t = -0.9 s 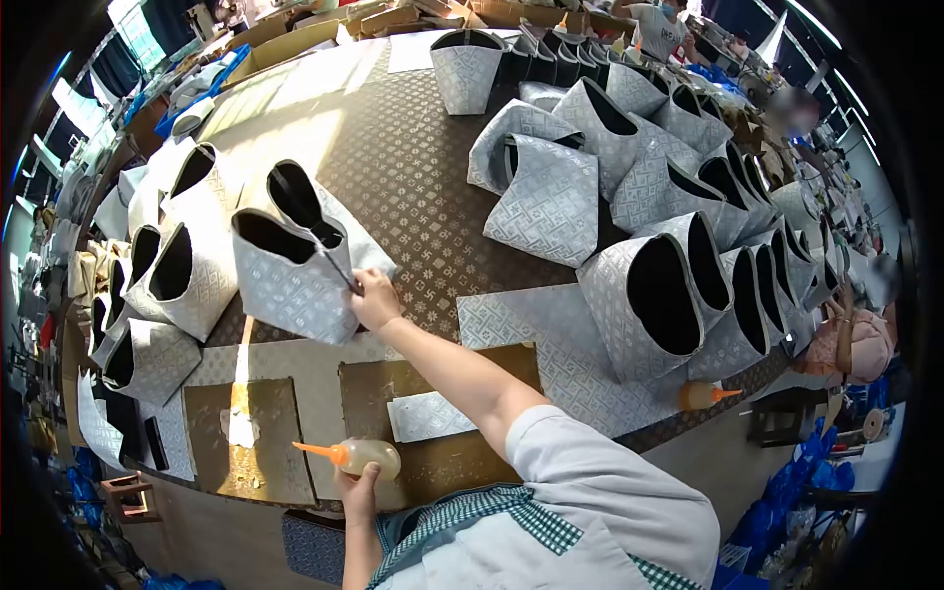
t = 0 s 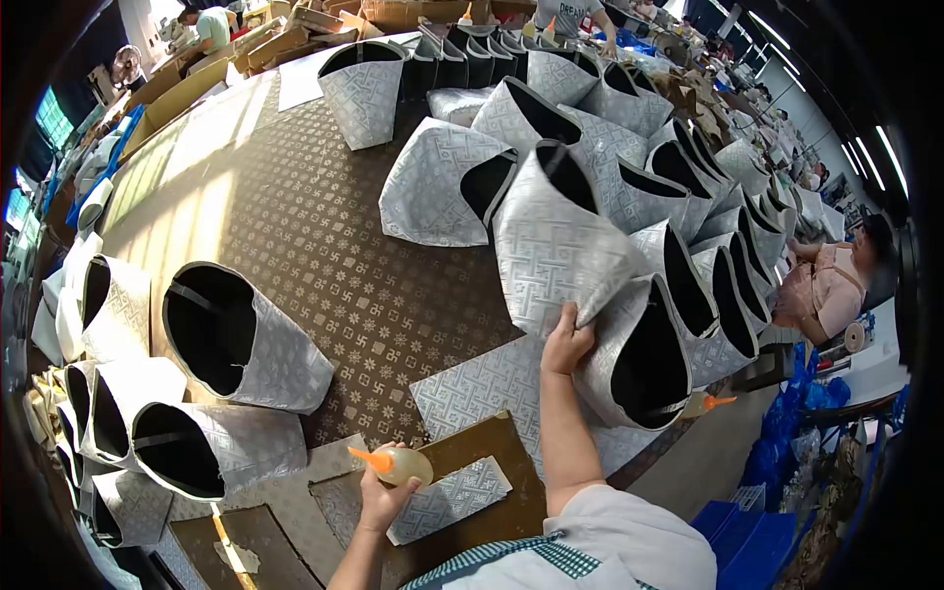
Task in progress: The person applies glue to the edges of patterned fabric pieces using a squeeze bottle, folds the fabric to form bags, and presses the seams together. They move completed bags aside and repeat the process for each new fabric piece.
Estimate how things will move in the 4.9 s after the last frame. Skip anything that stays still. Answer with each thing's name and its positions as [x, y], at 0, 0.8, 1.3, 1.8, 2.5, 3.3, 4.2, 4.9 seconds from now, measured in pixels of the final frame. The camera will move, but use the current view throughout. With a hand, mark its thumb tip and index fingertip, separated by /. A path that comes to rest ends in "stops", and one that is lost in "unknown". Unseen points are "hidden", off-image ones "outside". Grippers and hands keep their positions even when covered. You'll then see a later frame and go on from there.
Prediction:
glue squeeze bottle with orange nozzle: [400, 466] [386, 451] [370, 492] outside [361, 396] [360, 327] [352, 329] [363, 330]
creased silver patterned bag: [443, 184] [443, 184] [430, 193] [328, 537] [255, 549] stops
tapered silver patterned bag: [361, 94] [361, 94] [361, 94] [361, 94] [361, 94] [361, 94] [367, 105] [340, 110]
left hand: [422, 481]/[394, 446] [409, 462]/[370, 429] [402, 504]/[354, 470] outside/[422, 582] [389, 403]/[349, 381] [384, 331]/[347, 316] [367, 335]/[337, 324] unknown
right hand: [572, 302]/[578, 296] [451, 317]/[463, 302] [427, 236]/[432, 223] outside [401, 223]/[386, 201] [379, 152]/[401, 128] [361, 150]/[404, 126] [345, 165]/[337, 142]

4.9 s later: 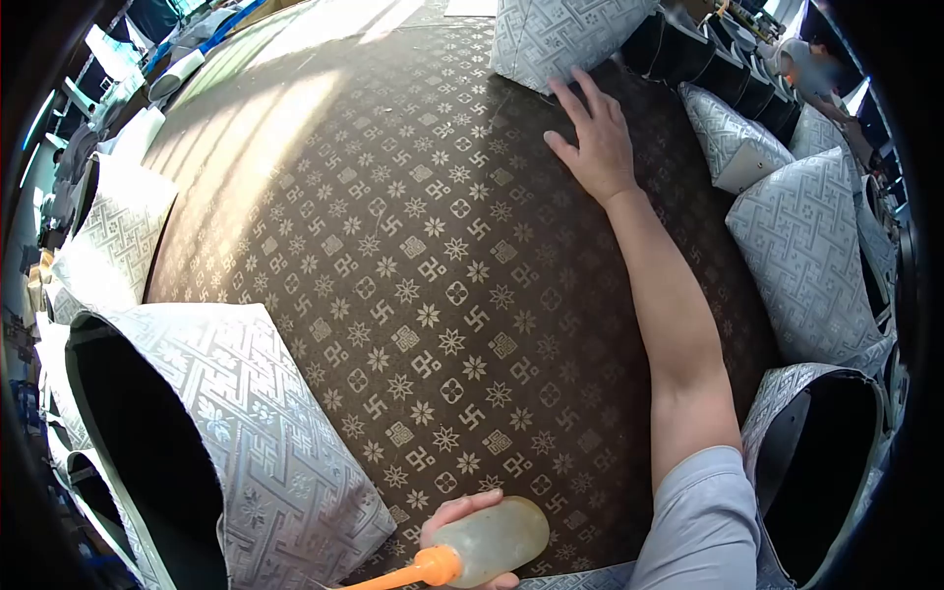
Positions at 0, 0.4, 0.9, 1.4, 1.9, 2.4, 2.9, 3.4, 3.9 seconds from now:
glue squeeze bottle with orange nozzle: [484, 541] [495, 543] [489, 542] [497, 540] [505, 548] outside outside hidden hidden
flattened silver patterned bag: [730, 140] [730, 140] [730, 140] [730, 136] [749, 167] [527, 567] outside hidden hidden
tapered silver patterned bag: [561, 37] [562, 16] stops
right hand: [551, 133]/[555, 82] [577, 175]/[593, 144] [614, 289]/[632, 252] [727, 163]/[744, 118] [718, 246]/[733, 231] outside outside unknown

